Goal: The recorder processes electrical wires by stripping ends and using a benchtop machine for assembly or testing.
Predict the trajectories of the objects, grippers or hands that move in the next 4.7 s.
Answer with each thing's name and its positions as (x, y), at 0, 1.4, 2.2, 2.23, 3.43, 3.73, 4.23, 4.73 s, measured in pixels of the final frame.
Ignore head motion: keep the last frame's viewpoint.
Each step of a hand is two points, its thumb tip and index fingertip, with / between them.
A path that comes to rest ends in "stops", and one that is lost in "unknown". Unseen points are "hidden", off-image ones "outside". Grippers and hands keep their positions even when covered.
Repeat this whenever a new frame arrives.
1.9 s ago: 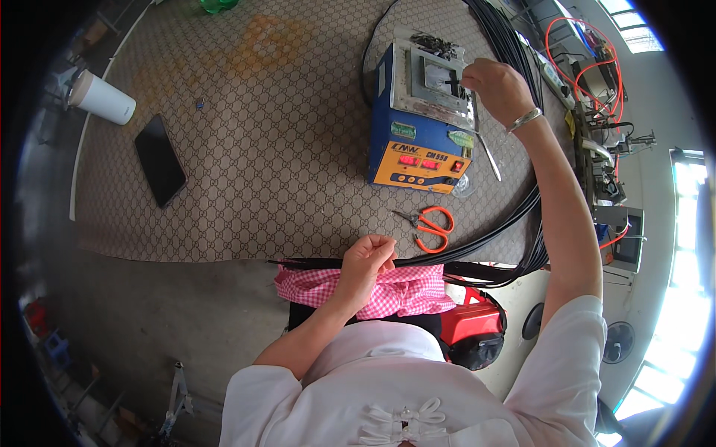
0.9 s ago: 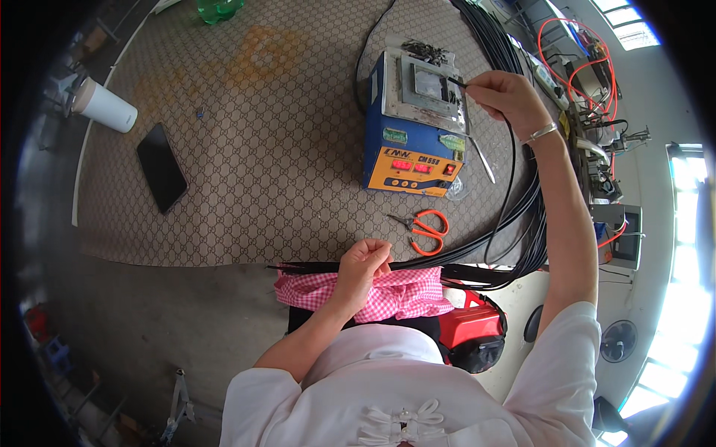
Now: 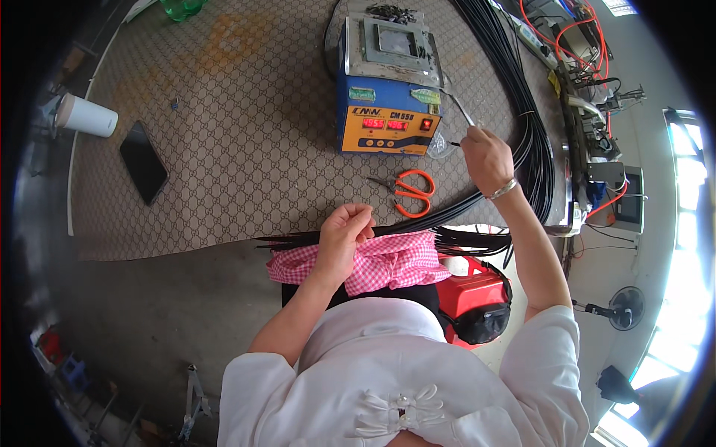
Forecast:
black cable with stripped end: (458, 144) (413, 47) (418, 45) (418, 45) (461, 172) (461, 187) (457, 182) (467, 195)
left hand: (366, 210)/(370, 210) (370, 211)/(372, 213) (370, 210)/(372, 212) (370, 210)/(372, 212) (379, 170)/(383, 168) (422, 126)/(427, 119) (438, 125)/(441, 125) (422, 104)/(436, 129)
right hand: (469, 150)/(468, 150) (429, 45)/(423, 44) (436, 39)/(429, 38) (436, 39)/(428, 38) (458, 110)/(444, 103) (454, 142)/(446, 129) (456, 152)/(444, 146) (449, 155)/(444, 151)

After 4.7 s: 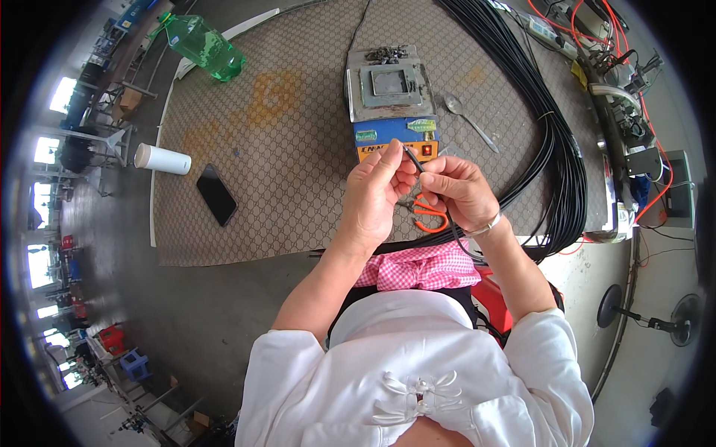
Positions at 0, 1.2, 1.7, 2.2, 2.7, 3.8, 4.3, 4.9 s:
black cable with stripped end: (445, 208) (435, 204) (435, 200) (449, 188) (470, 155) (448, 156) (415, 209) (428, 233)
left hand: (387, 142)/(407, 158) (382, 152)/(404, 164) (378, 150)/(398, 162) (378, 148)/(395, 148) (378, 165)/(390, 164) (378, 163)/(387, 158) (378, 159)/(390, 145) (402, 186)/(408, 175)
right hand: (428, 176)/(426, 173) (431, 180)/(429, 188) (430, 175)/(426, 183) (421, 140)/(423, 149) (421, 97)/(429, 102) (409, 105)/(411, 111) (401, 175)/(403, 175) (416, 202)/(413, 204)

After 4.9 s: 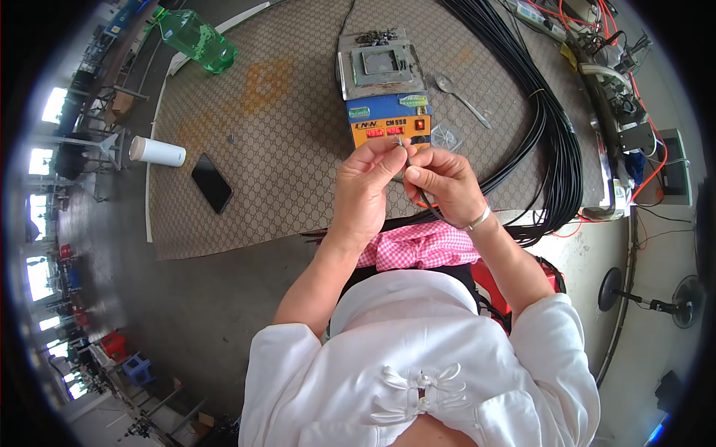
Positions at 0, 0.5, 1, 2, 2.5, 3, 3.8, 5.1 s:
orange-handled scissors: (421, 194) (421, 194) (412, 183) (419, 206) (416, 215) (414, 222) (413, 224) (431, 216)
black cable with stripped end: (425, 199) (431, 219) (414, 225) (388, 245) (387, 247) (381, 252) (381, 254) (388, 252)
left hand: (397, 151)/(402, 142) (410, 167)/(404, 163) (383, 178)/(385, 169) (359, 192)/(367, 178) (363, 195)/(369, 181) (372, 197)/(373, 185) stops
right hand: (411, 169)/(408, 172) (428, 181)/(412, 192) (416, 189)/(412, 181) (404, 204)/(394, 196) (399, 217)/(389, 210) (394, 226)/(390, 208) (394, 229)/(395, 208) (406, 228)/(408, 204)

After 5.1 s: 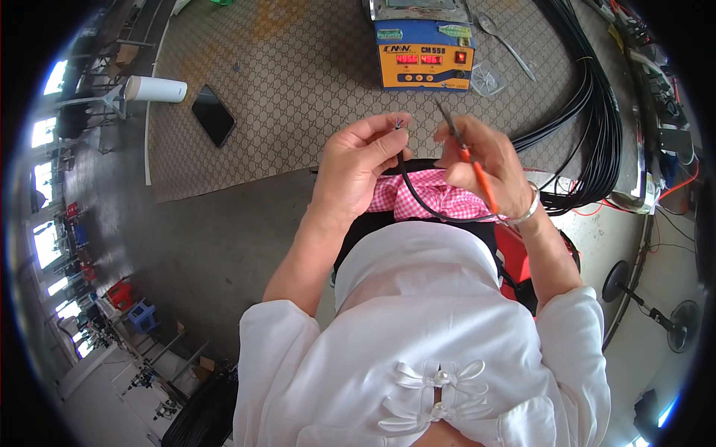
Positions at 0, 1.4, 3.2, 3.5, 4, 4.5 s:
orange-handled scissors: (471, 161) (442, 127) (451, 122) stops
black cable with stripped end: hidden hidden hidden hidden (496, 173) (454, 158)
left hand: (400, 133)/(406, 120) (395, 128)/(395, 123) (453, 163)/(454, 145) (425, 167)/(421, 161) (407, 170)/(402, 168) (435, 152)/(434, 143)
right hand: (443, 170)/(445, 142) (452, 123)/(445, 99) (541, 141)/(541, 133) (509, 179)/(508, 162) (505, 166)/(505, 164) (461, 163)/(462, 156)

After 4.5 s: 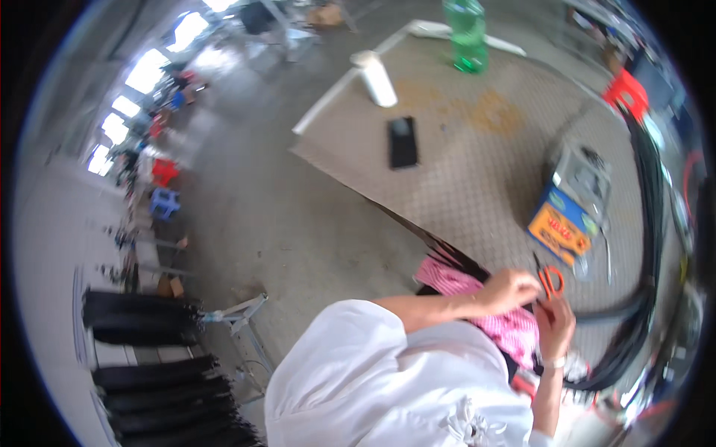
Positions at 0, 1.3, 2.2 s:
black cable with stripped end: (541, 304) (543, 301) (553, 323)
left hand: (534, 293)/(536, 287) (547, 278)/(541, 283) (549, 289)/(557, 290)
right hand: (542, 310)/(547, 306) (544, 309)/(541, 310) (561, 309)/(553, 304)

